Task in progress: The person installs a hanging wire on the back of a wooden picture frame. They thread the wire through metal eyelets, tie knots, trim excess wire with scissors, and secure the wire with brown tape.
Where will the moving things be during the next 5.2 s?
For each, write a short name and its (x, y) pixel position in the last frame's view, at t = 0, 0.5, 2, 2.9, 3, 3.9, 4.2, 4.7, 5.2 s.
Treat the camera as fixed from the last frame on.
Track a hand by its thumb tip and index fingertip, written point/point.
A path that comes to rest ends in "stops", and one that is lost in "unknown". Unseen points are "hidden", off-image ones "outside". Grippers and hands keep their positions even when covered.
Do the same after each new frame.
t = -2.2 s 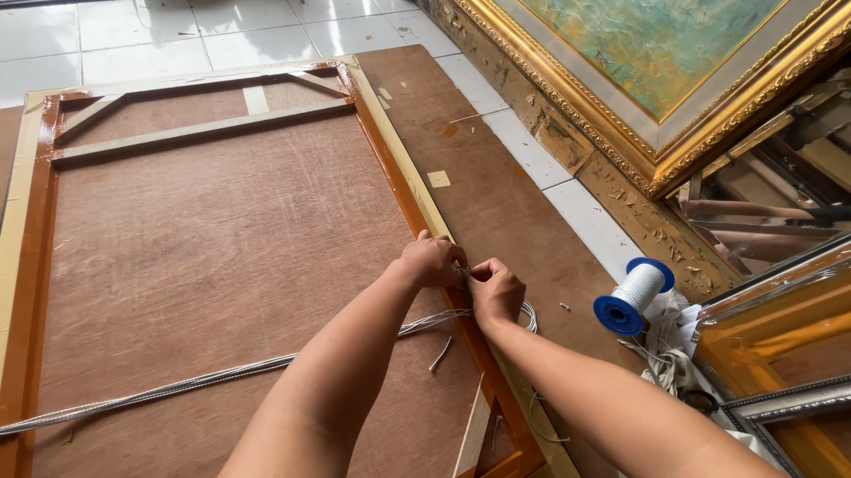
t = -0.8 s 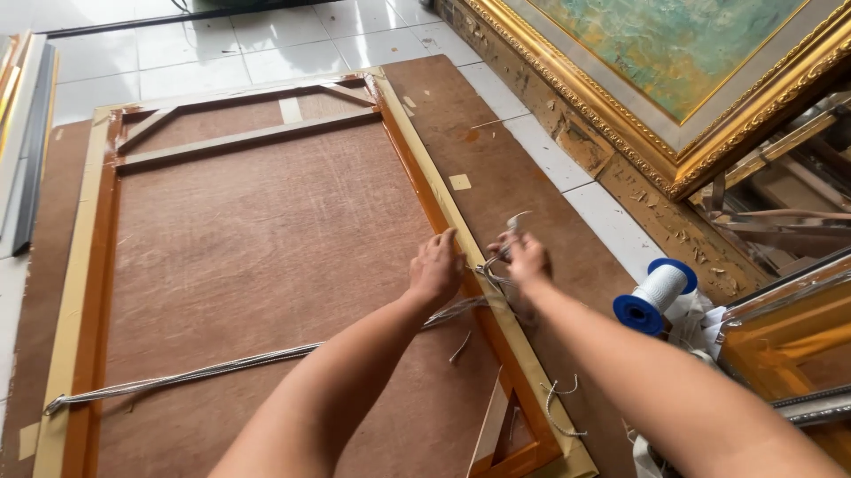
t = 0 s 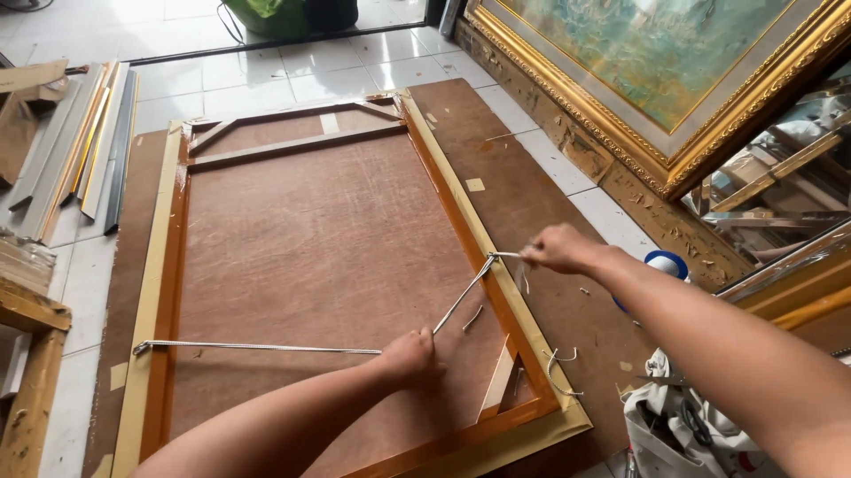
white multi-strand hanging cord: (376, 352) (331, 300) (384, 279) (426, 263) (343, 288) (350, 301) stops
left hand: (432, 372)/(422, 352) (490, 226)/(489, 224) (431, 175)/(429, 181) (438, 151)/(441, 144) (471, 152)/(499, 177) (489, 258)/(484, 263) (491, 260)/(488, 252) (490, 261)/(492, 260) (491, 260)/(494, 257)
right hand: (521, 254)/(531, 269) (425, 125)/(420, 134) (410, 134)/(401, 134) (452, 159)/(453, 155) (461, 166)/(462, 163) (497, 268)/(503, 270) (495, 265)/(505, 272) (499, 265)/(507, 275) (501, 266)/(512, 275)

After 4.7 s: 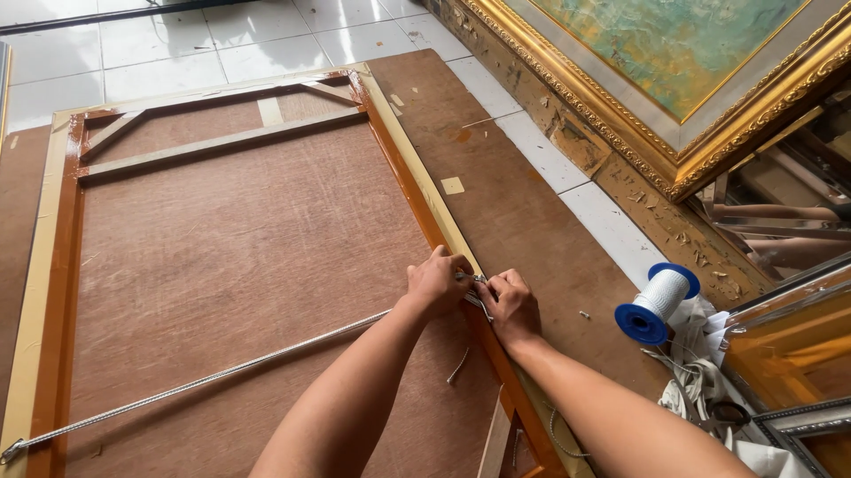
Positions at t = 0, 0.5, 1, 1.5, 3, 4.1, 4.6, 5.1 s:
white multi-strand hanging cord: (299, 345) (297, 346) (303, 344) (305, 343) (303, 335) (276, 350) (317, 388) (307, 466)
left hand: (468, 280)/(470, 277) (469, 279)/(473, 273) (469, 273)/(465, 266) (491, 252)/(476, 249) (483, 260)/(487, 232) (410, 276)/(406, 261) (411, 391)/(419, 376) outside/(377, 430)
right hand: (479, 284)/(489, 295) (481, 283)/(494, 293) (473, 282)/(498, 296) (485, 259)/(484, 260) (542, 237)/(543, 249) (483, 237)/(472, 250) (485, 269)/(494, 286) (441, 283)/(475, 294)

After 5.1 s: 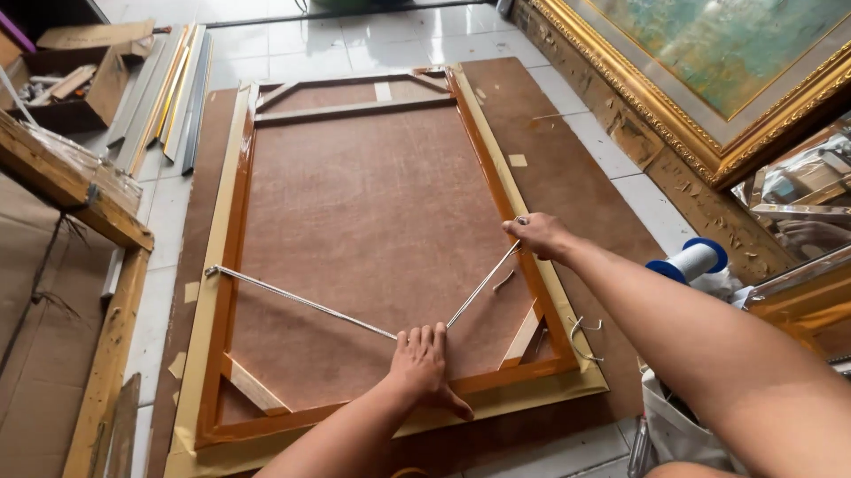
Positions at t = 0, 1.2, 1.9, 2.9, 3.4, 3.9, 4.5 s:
white multi-strand hanging cord: (386, 333) (381, 335) (393, 325) (385, 334) (392, 225) (421, 268) (392, 292)
left hand: (472, 421)/(437, 324) (418, 439)/(442, 372) (460, 392)/(444, 340) (439, 391)/(434, 344) (524, 190)/(518, 190) (544, 249)/(537, 273) (502, 246)/(511, 252)
right hand: (503, 223)/(529, 234) (516, 261)/(517, 262) (544, 247)/(550, 254) (543, 213)/(529, 222) (534, 207)/(531, 226) (566, 174)/(554, 187) (521, 218)/(518, 237)

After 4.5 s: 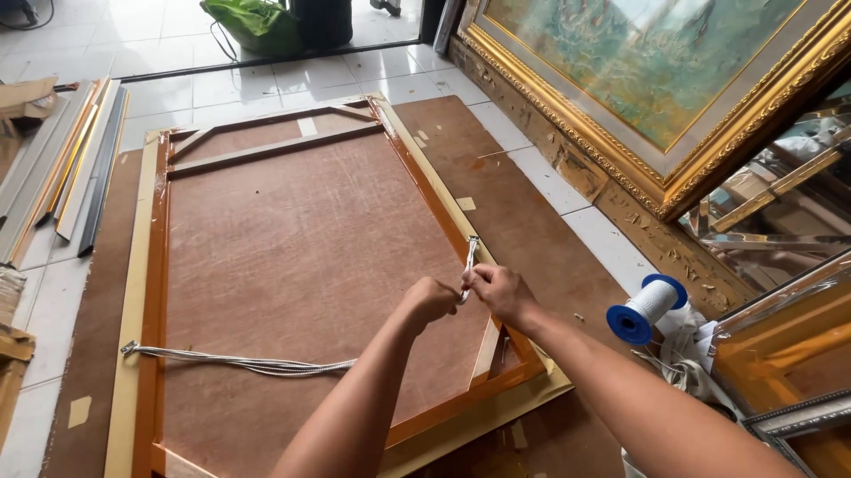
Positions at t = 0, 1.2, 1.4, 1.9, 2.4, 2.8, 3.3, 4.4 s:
white multi-strand hanging cord: (332, 366) (342, 344) stops
left hand: (452, 299)/(462, 303) (457, 280)/(454, 277) (450, 278)/(447, 283) (462, 339)/(447, 316) (464, 340)/(450, 333) (470, 347)/(450, 320) (474, 352)/(451, 315) (476, 358)/(449, 318)
right hand: (465, 271)/(464, 291) (471, 285)/(468, 288) (476, 281)/(477, 305) (449, 251)/(451, 254) (430, 254)/(443, 262) (447, 272)/(459, 275) (430, 258)/(439, 259) (444, 282)/(453, 281)

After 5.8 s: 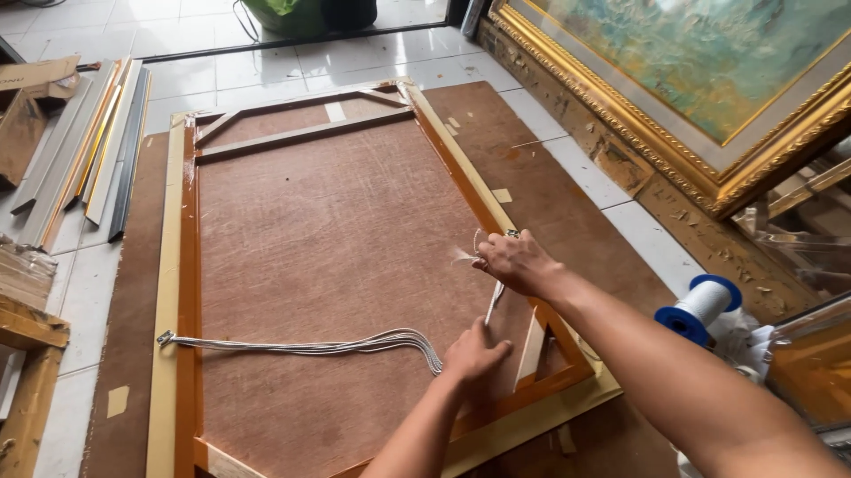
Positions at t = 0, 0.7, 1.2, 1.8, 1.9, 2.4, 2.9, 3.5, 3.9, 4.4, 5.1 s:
white multi-strand hanging cord: (372, 344) (377, 345) (373, 329) (374, 330) (374, 331) (377, 332) (370, 312) (370, 307) (372, 308) (364, 318) (365, 316)
left hand: (512, 343)/(485, 318) (518, 280)/(499, 299) (506, 279)/(505, 284) (498, 270)/(495, 275) (501, 269)/(498, 276) (498, 272)/(498, 273) (498, 256)/(497, 253) (501, 252)/(498, 247) (499, 253)/(487, 265) (443, 255)/(438, 277) (446, 265)/(435, 293)
right hand: (473, 263)/(491, 259) (500, 307)/(499, 305) (496, 290)/(494, 289) (528, 286)/(525, 281) (529, 280)/(525, 276) (522, 276)/(510, 281) (511, 250)/(512, 271) (499, 254)/(498, 256) (582, 204)/(573, 207) (541, 243)/(553, 241) (557, 242)/(553, 241)

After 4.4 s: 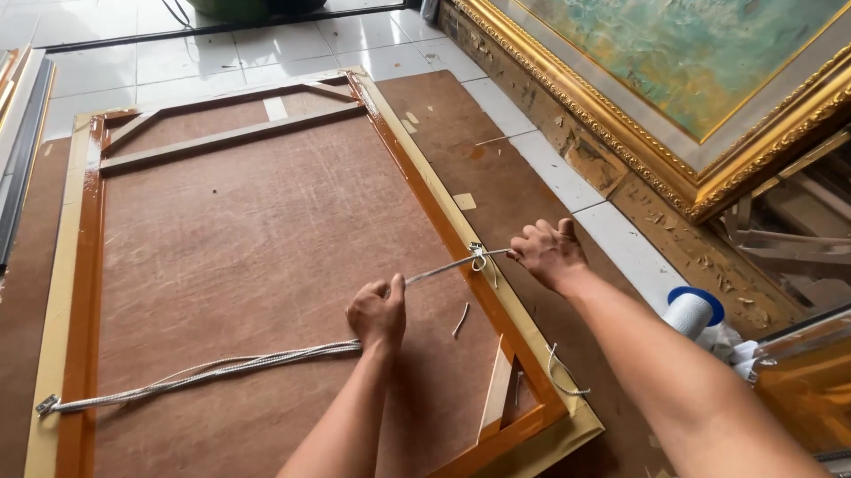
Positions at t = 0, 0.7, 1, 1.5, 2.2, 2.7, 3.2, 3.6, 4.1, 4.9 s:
white multi-strand hanging cord: (312, 352) (312, 350) (313, 351) (327, 343) (327, 342) (323, 342) (330, 356) stops
dark-handled scissors: (748, 456) (748, 456) (748, 456) (748, 456) (748, 456) (748, 456) (748, 456) (718, 411) outside (534, 404)
left hand: (400, 276)/(396, 300) (403, 288)/(391, 322) (421, 298)/(410, 316) (473, 256)/(469, 267) (461, 273)/(461, 288) (469, 306)/(478, 319) (450, 415)/(455, 403) (573, 416)/(576, 404) (633, 432)/(627, 413) (518, 321)/(522, 331)
right hand: (511, 254)/(523, 251) (527, 252)/(523, 251) (532, 277)/(534, 237) (503, 249)/(507, 255) (506, 259)/(507, 273) (467, 337)/(455, 349) (485, 405)/(483, 406) (709, 461)/(720, 433) (740, 409)/(732, 405) (527, 409)/(514, 391)

